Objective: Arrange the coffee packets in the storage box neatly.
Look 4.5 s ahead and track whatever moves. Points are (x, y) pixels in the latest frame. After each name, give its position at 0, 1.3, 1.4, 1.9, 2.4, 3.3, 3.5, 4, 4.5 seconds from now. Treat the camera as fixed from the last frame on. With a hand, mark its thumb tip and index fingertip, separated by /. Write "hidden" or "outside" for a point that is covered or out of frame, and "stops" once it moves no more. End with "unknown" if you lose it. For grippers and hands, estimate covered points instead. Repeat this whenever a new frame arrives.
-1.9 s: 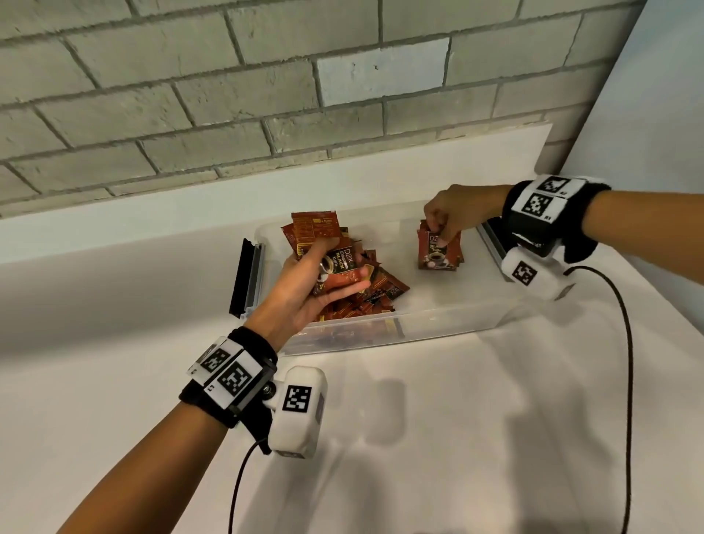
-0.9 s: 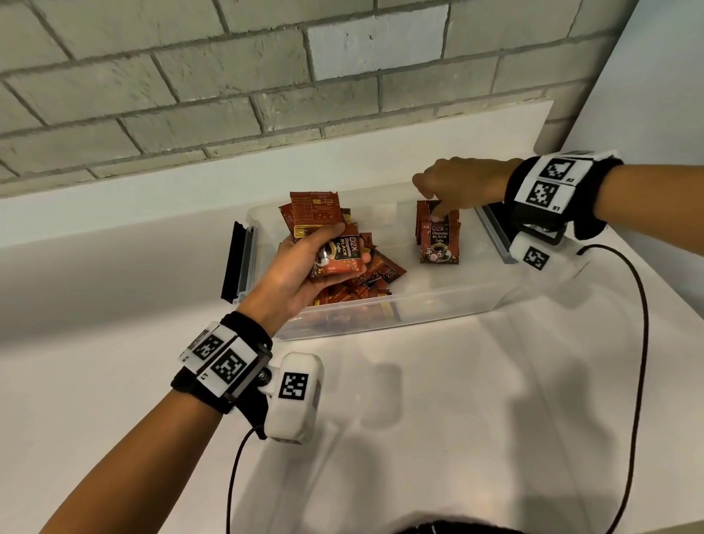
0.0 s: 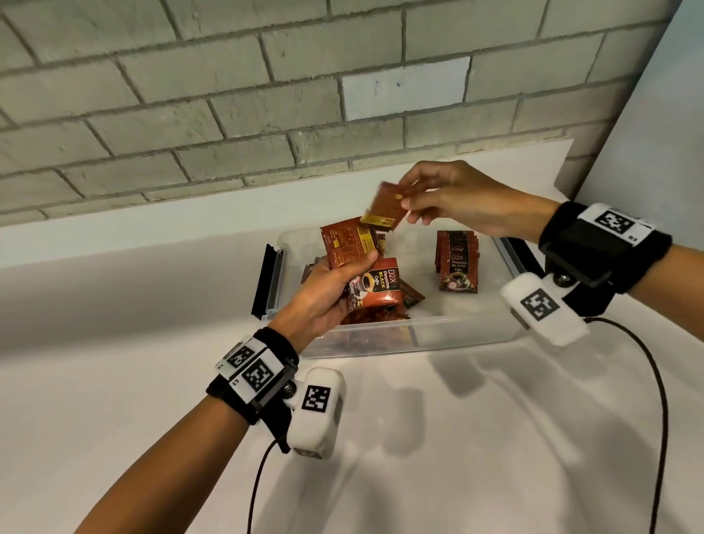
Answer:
bunch of red coffee packets: (362, 262) (344, 227) (344, 229) (354, 250) (360, 255) (362, 256) (366, 256) (376, 260) (367, 255)
red coffee packet: (385, 206) (387, 254) (393, 254) (453, 269) (466, 275) (462, 282) stops
red coffee packet: hidden hidden hidden hidden hidden hidden hidden (381, 245) (413, 232)
left hand: (378, 259)/(377, 251) (372, 232)/(366, 225) (374, 234)/(372, 230) (380, 262)/(371, 247) (384, 272)/(371, 252) (385, 273)/(372, 252) (389, 274)/(379, 254) (403, 273)/(400, 253) (376, 257)/(382, 248)
right hand: (404, 206)/(398, 196) (391, 261)/(384, 245) (397, 260)/(389, 245) (455, 272)/(449, 258) (470, 270)/(447, 242) (467, 272)/(437, 268) (449, 252)/(424, 240) (390, 246)/(385, 230) (438, 225)/(422, 220)

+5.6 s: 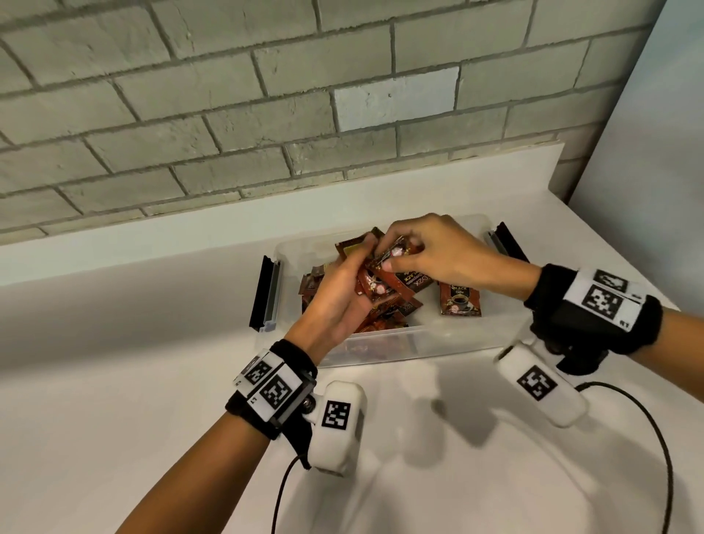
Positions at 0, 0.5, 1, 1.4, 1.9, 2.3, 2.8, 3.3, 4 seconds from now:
bunch of red coffee packets: (371, 270) (362, 268) (357, 269) (356, 271) (357, 277) (357, 282) (368, 275) (353, 257) (379, 241)
red coffee packet: (405, 263) (429, 244) (415, 268) (401, 257) (441, 266) (465, 298) (464, 306) stops
red coffee packet: hidden hidden hidden hidden (368, 287) (364, 288) (379, 278) (418, 244) (395, 236)
left hand: (373, 239)/(389, 248) (376, 262)/(372, 251) (387, 270)/(377, 251) (390, 274)/(384, 255) (375, 274)/(380, 266) (365, 277)/(376, 267) (384, 285)/(379, 266) (358, 255)/(363, 239) (387, 237)/(390, 237)
right hand: (380, 265)/(375, 252) (411, 231)/(411, 218) (392, 250)/(392, 238) (396, 237)/(396, 233) (456, 271)/(442, 259) (469, 294)/(451, 276) (438, 261)/(440, 250) (422, 249)/(416, 245) (382, 251)/(391, 242)

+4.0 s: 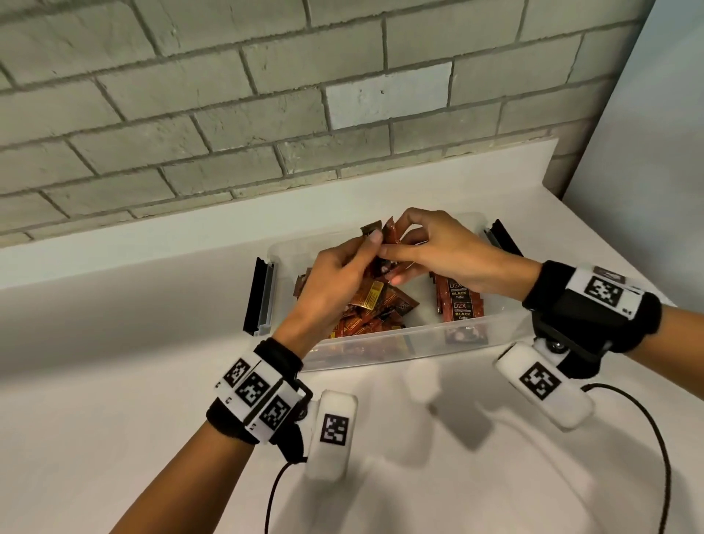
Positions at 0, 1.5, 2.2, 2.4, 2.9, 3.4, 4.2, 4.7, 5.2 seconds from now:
bunch of red coffee packets: (374, 242) (462, 295) (463, 305) (463, 307) (466, 309) hidden hidden hidden hidden
red coffee packet: (391, 237) (461, 295) (463, 305) (462, 306) (464, 310) (464, 310) (464, 310) (464, 310) hidden
fanned bunch of red coffee packets: hidden hidden (333, 281) (336, 278) (331, 258) (318, 232) (341, 252) (331, 264) (331, 264)
red coffee packet: hidden hidden hidden hidden hidden (325, 258) (389, 255) (453, 288) (454, 308)
left hand: (382, 237)/(385, 237) (363, 337)/(388, 282) (337, 283)/(357, 256) (337, 288)/(354, 261) (328, 264)/(337, 237) (311, 237)/(316, 227) (360, 259)/(364, 254) (346, 270)/(346, 257) (343, 270)/(339, 256)
right hand: (377, 252)/(386, 242) (461, 294)/(455, 273) (475, 309)/(449, 289) (460, 313)/(428, 308) (453, 304)/(418, 285) (349, 238)/(352, 189) (388, 243)/(380, 230) (455, 267)/(458, 284) (451, 320)/(431, 322)

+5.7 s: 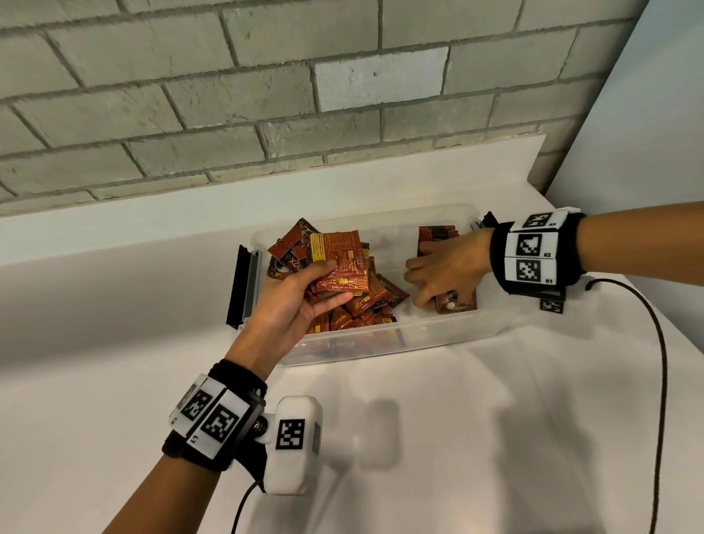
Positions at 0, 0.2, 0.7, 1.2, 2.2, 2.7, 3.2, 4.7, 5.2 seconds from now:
fanned bunch of red coffee packets: (322, 258) (322, 258) (327, 259) (341, 248) (322, 247) (332, 242) (315, 254) stops
red coffee packet: (340, 262) (339, 262) (345, 264) (375, 260) (408, 230) (398, 253) (445, 277) (451, 301) (456, 304)
left hand: (335, 264)/(332, 251) (335, 264)/(333, 249) (342, 268)/(340, 257) (368, 267)/(370, 256) (351, 261)/(343, 243) (351, 244)/(349, 230) (336, 253)/(332, 241) stops
right hand: (454, 297)/(424, 301) (449, 285)/(422, 294) (455, 297)/(413, 295) (377, 250)/(379, 233) (399, 218)/(396, 232) (367, 236)/(378, 252) (448, 271)/(423, 250) (448, 312)/(417, 309) (442, 313)/(427, 322)

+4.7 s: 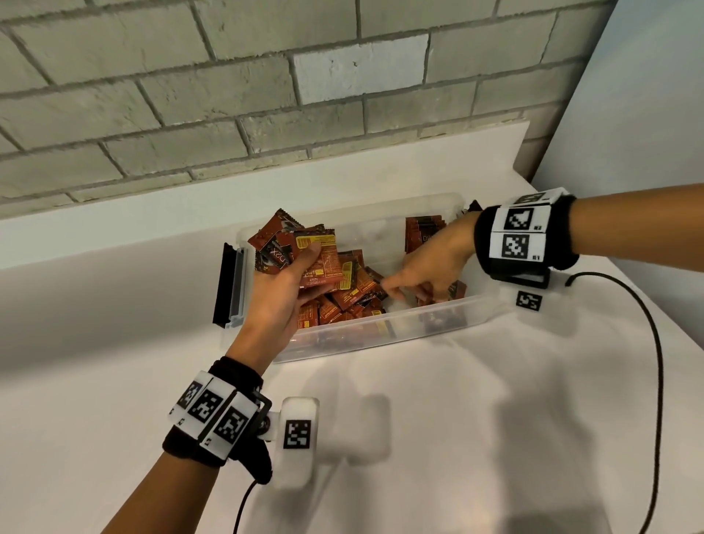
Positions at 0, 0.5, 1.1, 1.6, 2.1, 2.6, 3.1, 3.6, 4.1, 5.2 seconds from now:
fanned bunch of red coffee packets: (296, 251) (301, 251) (315, 251) (317, 241) (329, 243) (330, 244) (333, 246) (328, 235) (338, 246) (361, 253)
red coffee packet: (318, 258) (320, 259) (338, 269) (373, 247) (409, 240) (407, 212) (389, 246) (374, 254) (398, 209) (373, 239)
left hand: (317, 248)/(312, 238) (320, 248)/(313, 237) (338, 259)/(330, 245) (329, 241)/(334, 235) (343, 252)/(338, 236) (347, 252)/(334, 233) (353, 254)/(342, 238) (360, 250)/(345, 236) (349, 241)/(343, 234) (353, 214)/(371, 255)
right hand: (436, 302)/(406, 300) (430, 303)/(416, 312) (405, 281)/(375, 254) (383, 239)/(376, 234) (413, 226)/(399, 223) (412, 204)/(379, 185) (386, 240)/(368, 219) (380, 252)/(396, 241) (400, 208)/(386, 205) (366, 234)/(340, 225)

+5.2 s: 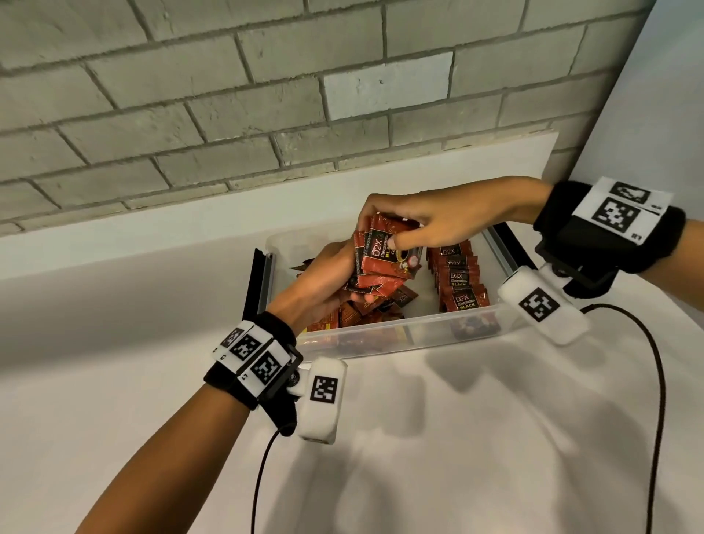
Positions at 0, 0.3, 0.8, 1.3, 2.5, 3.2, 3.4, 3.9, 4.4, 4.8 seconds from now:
fanned bunch of red coffee packets: (380, 260) (379, 267) (395, 241) (395, 236) (462, 290) (473, 290) (468, 291) (472, 289) (472, 289) hidden
red coffee packet: (392, 247) (393, 263) (407, 236) (400, 238) (461, 291) hidden hidden hidden hidden hidden
left hand: (373, 223)/(390, 262) (355, 209)/(373, 262) (367, 257)/(355, 243) (374, 234)/(372, 225) (436, 316)/(437, 307) (451, 321)/(460, 323) (448, 322)/(462, 327) (438, 301)/(436, 269) (397, 247)/(412, 234) (317, 264)/(310, 237)
right hand: (385, 242)/(361, 233) (389, 261)/(370, 246) (412, 237)/(394, 227) (403, 239)/(390, 223) (472, 303)/(462, 283) (472, 286)/(491, 289) (475, 295)/(497, 288) (490, 291)/(483, 278) (468, 261)/(466, 264) (366, 266)/(390, 269)

